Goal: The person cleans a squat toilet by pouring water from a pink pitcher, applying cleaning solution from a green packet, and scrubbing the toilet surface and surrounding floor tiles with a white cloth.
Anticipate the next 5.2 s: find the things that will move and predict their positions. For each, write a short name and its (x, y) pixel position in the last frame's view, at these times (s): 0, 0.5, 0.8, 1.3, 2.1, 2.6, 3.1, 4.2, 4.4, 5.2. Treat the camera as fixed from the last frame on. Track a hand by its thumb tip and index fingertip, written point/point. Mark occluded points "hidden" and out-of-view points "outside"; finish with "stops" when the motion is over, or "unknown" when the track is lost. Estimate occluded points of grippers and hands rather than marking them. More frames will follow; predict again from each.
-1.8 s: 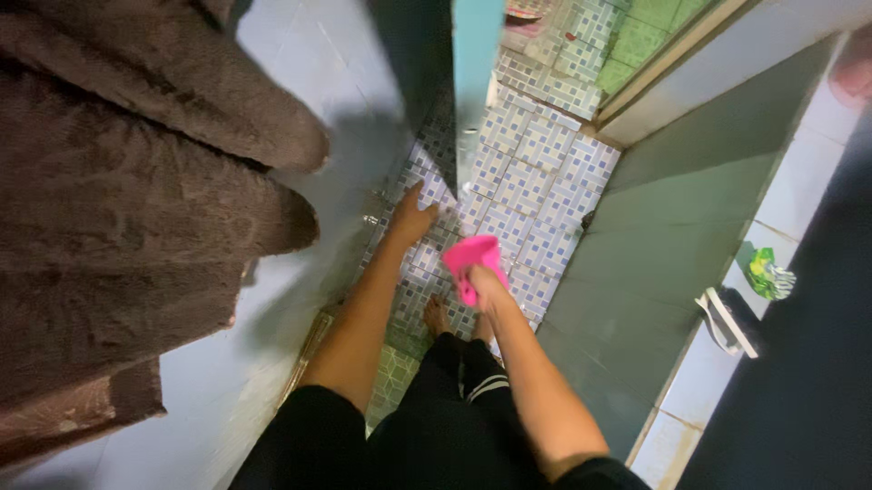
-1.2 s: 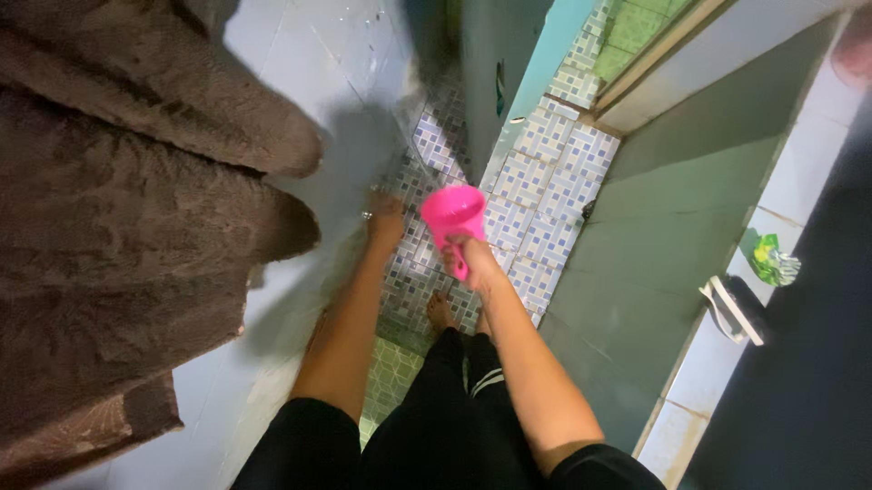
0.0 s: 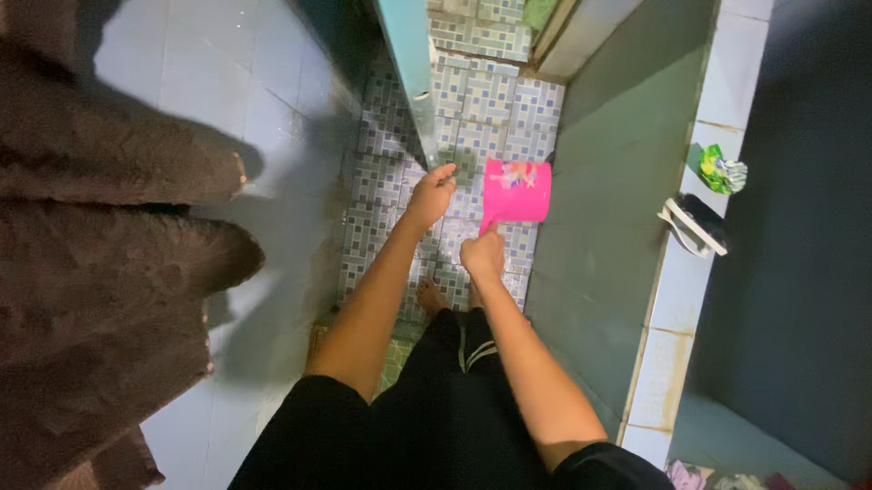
pink plastic water dipper: (516, 192) (607, 157) (644, 137) (796, 115) (774, 70) (753, 64) (752, 51) (755, 32) stops
green soap packet: (721, 170) (721, 170) (721, 170) (721, 170) (721, 170) (721, 170) (721, 170) (738, 206) (728, 237) (656, 443)
white scrub brush with black bristles: (695, 226) (695, 226) (695, 226) (695, 226) (695, 226) (695, 226) (695, 226) (699, 283) (707, 320) (633, 485)
teal bathroom door: (407, 75) outside stops
left hand: (454, 177)/(454, 163) (505, 196)/(507, 190) (549, 188)/(552, 176) (656, 179)/(654, 172) (746, 59)/(711, 35) (759, 36)/(774, 1) (771, 4)/(763, 17) (724, 211)/(730, 200) (731, 233)/(731, 223) (657, 467)/(646, 455)
right hand: (471, 245)/(494, 229) (543, 209)/(569, 190) (605, 199)/(622, 195) (747, 191)/(764, 188) (768, 126)/(777, 121) (764, 106)/(752, 111) (805, 160)/(798, 166) (707, 286)/(716, 299) (722, 326)/(722, 332) outside/(646, 488)

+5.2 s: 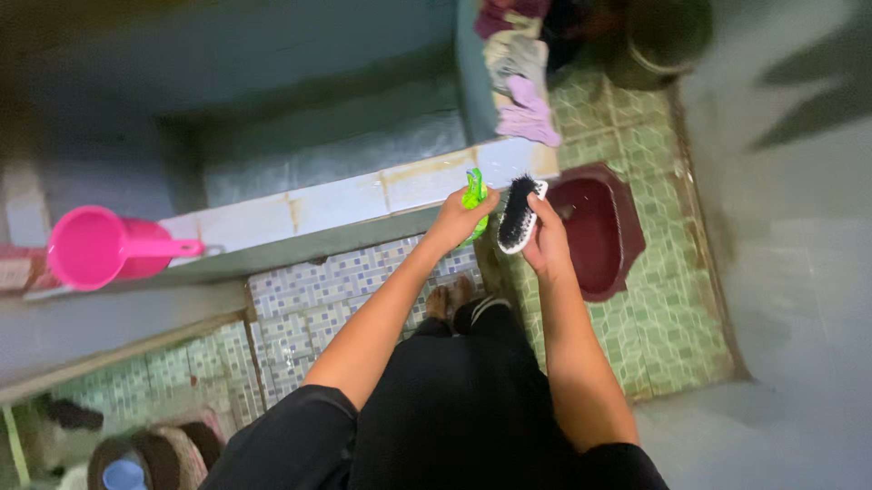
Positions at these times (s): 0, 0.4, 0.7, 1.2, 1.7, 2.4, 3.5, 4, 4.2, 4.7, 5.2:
green soap packet: (476, 201) (567, 224) (616, 220) (692, 179) (622, 160) (586, 138) (574, 140) (560, 137) (541, 127) stops
white scrub brush with black bristles: (519, 214) (619, 235) (705, 217) (777, 157) (680, 145) (639, 139) (614, 144) (604, 122) (583, 130) (580, 140) (595, 130)
left hand: (495, 198)/(493, 200) (589, 217)/(594, 212) (648, 197)/(636, 216) (708, 155)/(712, 162) (643, 147)/(633, 151) (602, 134)/(587, 135) (583, 140)/(571, 140) (570, 142)/(560, 132) (555, 128)/(542, 122) (546, 135)/(534, 129) (553, 131)/(537, 127)
right hand: (533, 196)/(521, 189) (638, 223)/(625, 213) (719, 208)/(705, 196) (786, 139)/(764, 137) (690, 131)/(678, 131) (649, 130)/(638, 130) (616, 135)/(622, 130) (593, 129)/(609, 112) (575, 140)/(587, 122) (582, 149)/(590, 135) (590, 137)/(597, 122)

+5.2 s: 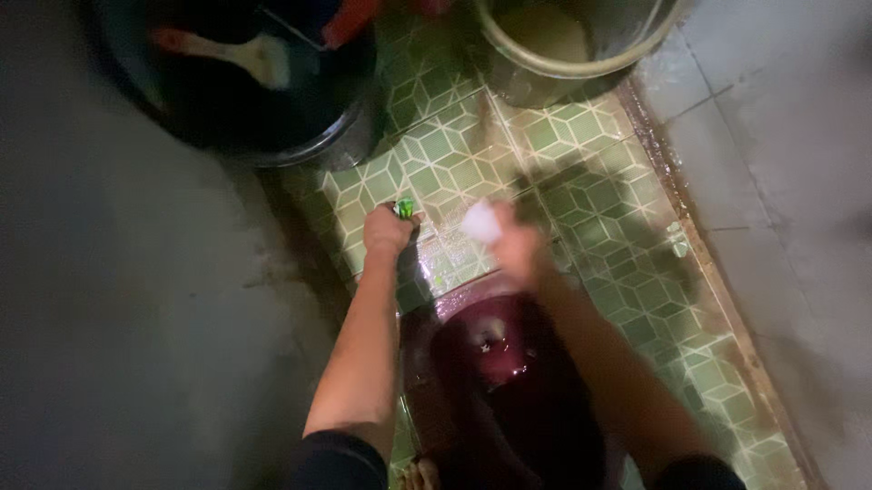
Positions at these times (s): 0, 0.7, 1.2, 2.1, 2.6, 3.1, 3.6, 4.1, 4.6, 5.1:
green soap packet: (403, 210) (409, 210) (410, 203) (409, 201) (409, 200) (372, 204) (370, 218) (357, 204) (390, 158) (415, 175)
white scrub brush with black bristles: (482, 223) (568, 151) (604, 133) (524, 181) (457, 201) (445, 226) (481, 192) (536, 178) (427, 234) (337, 280)
left hand: (422, 217)/(396, 210) (425, 222)/(402, 211) (427, 217)/(397, 207) (425, 213)/(403, 204) (425, 213)/(400, 199) (386, 205)/(379, 201) (380, 224)/(375, 230) (369, 211)/(349, 205) (399, 174)/(386, 177) (412, 187)/(412, 183)
right hand: (481, 234)/(486, 202) (536, 161)/(556, 138) (578, 138)/(608, 119) (518, 198)/(535, 165) (446, 221)/(468, 182) (434, 243)/(454, 206) (478, 216)/(494, 184) (489, 215)/(494, 200) (377, 211)/(379, 190) (363, 297)/(351, 270)

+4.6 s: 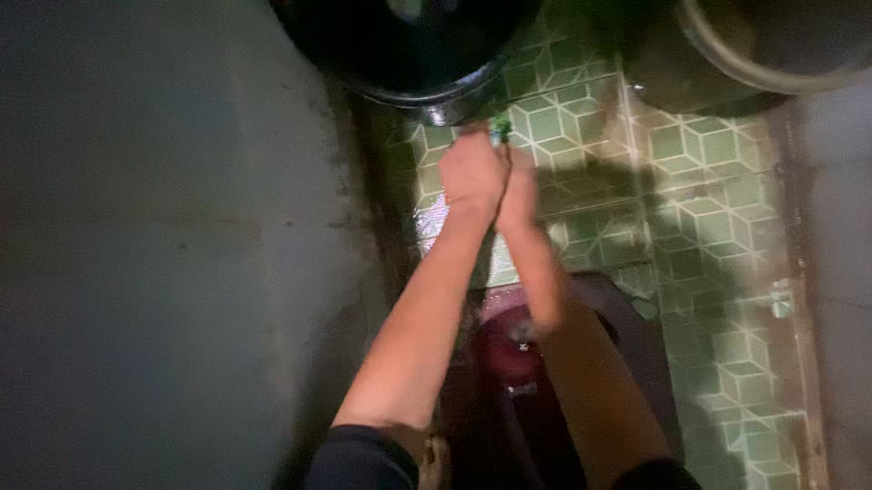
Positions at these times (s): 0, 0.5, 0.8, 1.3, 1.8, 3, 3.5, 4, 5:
green soap packet: (499, 129) (517, 154) (494, 139) (500, 157) (519, 140) (502, 182) stops
white scrub brush with black bristles: (510, 220) (399, 242) (423, 234) (498, 232) (503, 222) (550, 37) (715, 149) (771, 152) (746, 247)
left hand: (503, 148)/(486, 148) (510, 166)/(510, 161) (486, 152)/(480, 149) (490, 173)/(489, 160) (519, 159)/(512, 138) (488, 189)/(504, 168) (498, 194)/(505, 167) (499, 187)/(508, 171) (486, 189)/(503, 170)
right hand: (464, 182)/(471, 160) (422, 266)/(416, 235) (481, 215)/(482, 193) (497, 244)/(505, 214) (501, 224)/(504, 197) (541, 67)/(565, 64) (626, 178)/(672, 147) (742, 162)/(788, 144) (711, 258)/(767, 254)

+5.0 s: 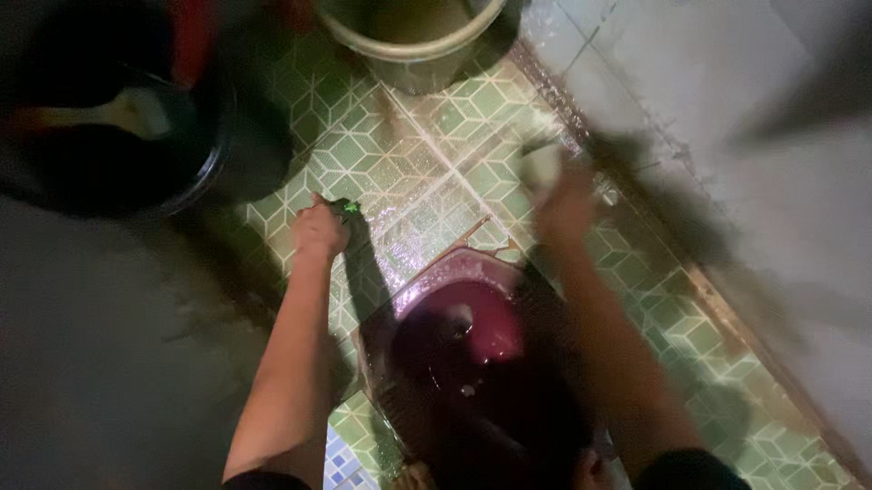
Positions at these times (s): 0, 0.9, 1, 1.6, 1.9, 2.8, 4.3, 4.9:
green soap packet: (349, 208) (378, 227) (373, 231) (360, 203) (387, 210) (488, 212) (572, 268) (633, 271)
white scrub brush with black bristles: (544, 167) (433, 234) (482, 192) (409, 240) (504, 192) (653, 255) (776, 408) (657, 287)
left hand: (334, 227)/(343, 204) (397, 250)/(380, 224) (387, 257)/(371, 229) (367, 216)/(352, 203) (397, 225)/(387, 212) (489, 229)/(483, 209) (576, 289)/(570, 255) (623, 293)/(613, 269)
right hand: (524, 190)/(563, 163) (442, 248)/(443, 208) (475, 225)/(477, 192) (419, 255)/(422, 214) (488, 209)/(514, 181) (614, 266)/(656, 248) (748, 393)/(800, 425) (627, 294)/(688, 278)

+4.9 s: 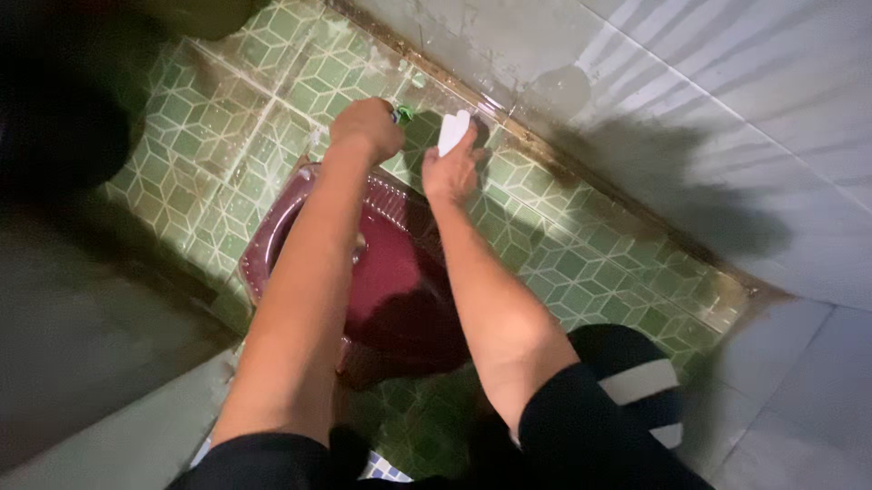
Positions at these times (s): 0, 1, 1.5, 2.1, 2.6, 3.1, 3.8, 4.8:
green soap packet: (401, 114) (477, 127) (510, 185) (567, 217) (584, 242) (608, 299) (554, 360) (556, 313)
white scrub brush with black bristles: (454, 135) (483, 169) (612, 290) (555, 242) (711, 294) (658, 407) outside (578, 424)
left hand: (394, 135)/(390, 121) (460, 138)/(456, 130) (497, 188)/(499, 175) (552, 222)/(551, 215) (574, 249)/(580, 236) (590, 295)/(593, 291) (537, 356)/(549, 349) (545, 319)/(554, 305)
right hand: (433, 149)/(474, 117) (463, 183)/(501, 175) (584, 286)/(616, 300) (535, 252)/(570, 253) (683, 287)/(723, 301) (633, 392)/(671, 420) outside (558, 410)/(582, 436)

